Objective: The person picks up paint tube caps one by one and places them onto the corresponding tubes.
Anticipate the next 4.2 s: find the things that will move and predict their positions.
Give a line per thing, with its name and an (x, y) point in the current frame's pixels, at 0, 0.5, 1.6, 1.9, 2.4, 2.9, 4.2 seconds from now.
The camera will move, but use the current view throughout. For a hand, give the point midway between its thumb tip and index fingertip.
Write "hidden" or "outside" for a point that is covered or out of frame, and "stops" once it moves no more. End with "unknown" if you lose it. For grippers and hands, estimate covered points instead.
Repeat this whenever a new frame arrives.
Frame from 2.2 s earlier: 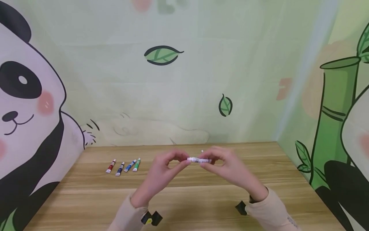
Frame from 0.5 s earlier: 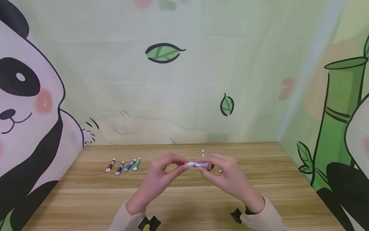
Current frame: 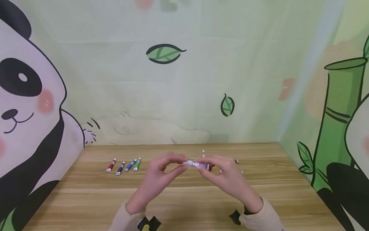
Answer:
white paint tube: (198, 165) (198, 166) (199, 164) (199, 163) (196, 162) (193, 163) (172, 156)
left hand: (185, 160) (186, 160) (186, 157) (187, 157) (185, 156) (185, 155) (170, 146)
right hand: (194, 163) (194, 164) (194, 162) (194, 161) (193, 160) (191, 162) (205, 156)

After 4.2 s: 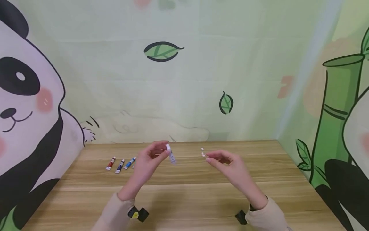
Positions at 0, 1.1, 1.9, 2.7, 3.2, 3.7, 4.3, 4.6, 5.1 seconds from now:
white paint tube: (171, 154) (148, 160) (148, 162) (148, 163) (149, 161) hidden hidden hidden hidden
left hand: (169, 145) (149, 151) (151, 154) (151, 155) (150, 152) (156, 150) (160, 149) (163, 149) (170, 150)
right hand: (203, 154) (210, 155) (212, 155) (215, 155) (222, 150) (223, 151) (221, 159) (221, 163) (219, 167)

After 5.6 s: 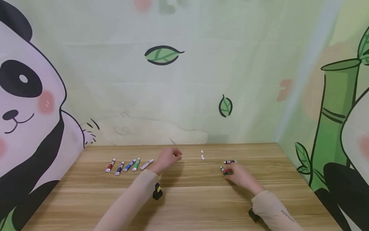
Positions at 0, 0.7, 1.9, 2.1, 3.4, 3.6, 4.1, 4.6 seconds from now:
teal green paint tube: (224, 171) (221, 172) (224, 175) (222, 175) (222, 170) (223, 164) (220, 145) (207, 143)
small white tube cap: (203, 158) (203, 158) (203, 158) (203, 159) (197, 142) (193, 136) (190, 134) (190, 138)
left hand: (180, 153) (193, 153) (200, 155) (200, 156) (196, 140) (191, 135) (187, 133) (188, 136)
right hand: (219, 170) (217, 169) (220, 172) (219, 172) (218, 168) (219, 161) (216, 145) (204, 143)

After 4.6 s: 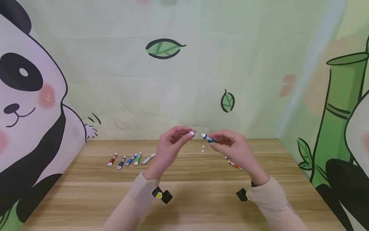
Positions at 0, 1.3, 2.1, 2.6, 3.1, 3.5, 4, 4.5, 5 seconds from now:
teal green paint tube: (209, 139) (199, 142) (198, 143) (199, 143) (199, 145) (197, 141) (197, 145) stops
small white tube cap: (192, 133) (190, 139) (189, 140) (190, 140) (189, 142) (185, 138) (185, 142) (185, 144) (185, 145)
left hand: (189, 132) (187, 137) (187, 140) (187, 139) (188, 143) (185, 139) (186, 142) stops
right hand: (206, 139) (198, 142) (199, 143) (199, 142) (198, 143) (197, 144) (198, 147) stops

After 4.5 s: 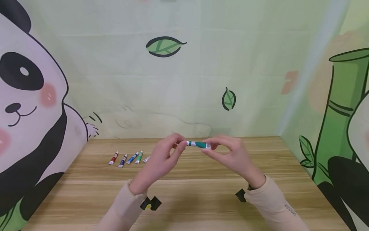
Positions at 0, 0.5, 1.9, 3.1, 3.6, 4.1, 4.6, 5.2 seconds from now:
teal green paint tube: (199, 145) (199, 144) (192, 145) (184, 143) (170, 139) (161, 146) (158, 155) (156, 157)
small white tube cap: (186, 143) (186, 144) (184, 139) (180, 134) (170, 132) (162, 139) (159, 149) (158, 152)
left hand: (186, 143) (186, 143) (182, 140) (184, 144) (170, 142) (161, 147) (157, 156) (156, 156)
right hand: (200, 147) (200, 146) (195, 151) (189, 151) (198, 147) (203, 147) (205, 148) (207, 148)

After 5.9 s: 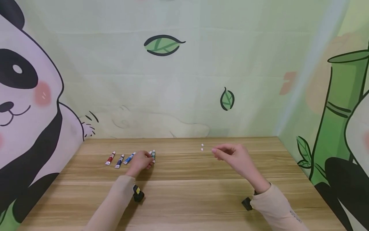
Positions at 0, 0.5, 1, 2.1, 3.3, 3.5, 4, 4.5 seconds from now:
left hand: (153, 156) (154, 156) (154, 153) (156, 150) (168, 150) (173, 149) (189, 147) (198, 147)
right hand: (208, 148) (211, 148) (215, 147) (223, 155) (225, 161) (226, 161) (227, 165) (227, 168)

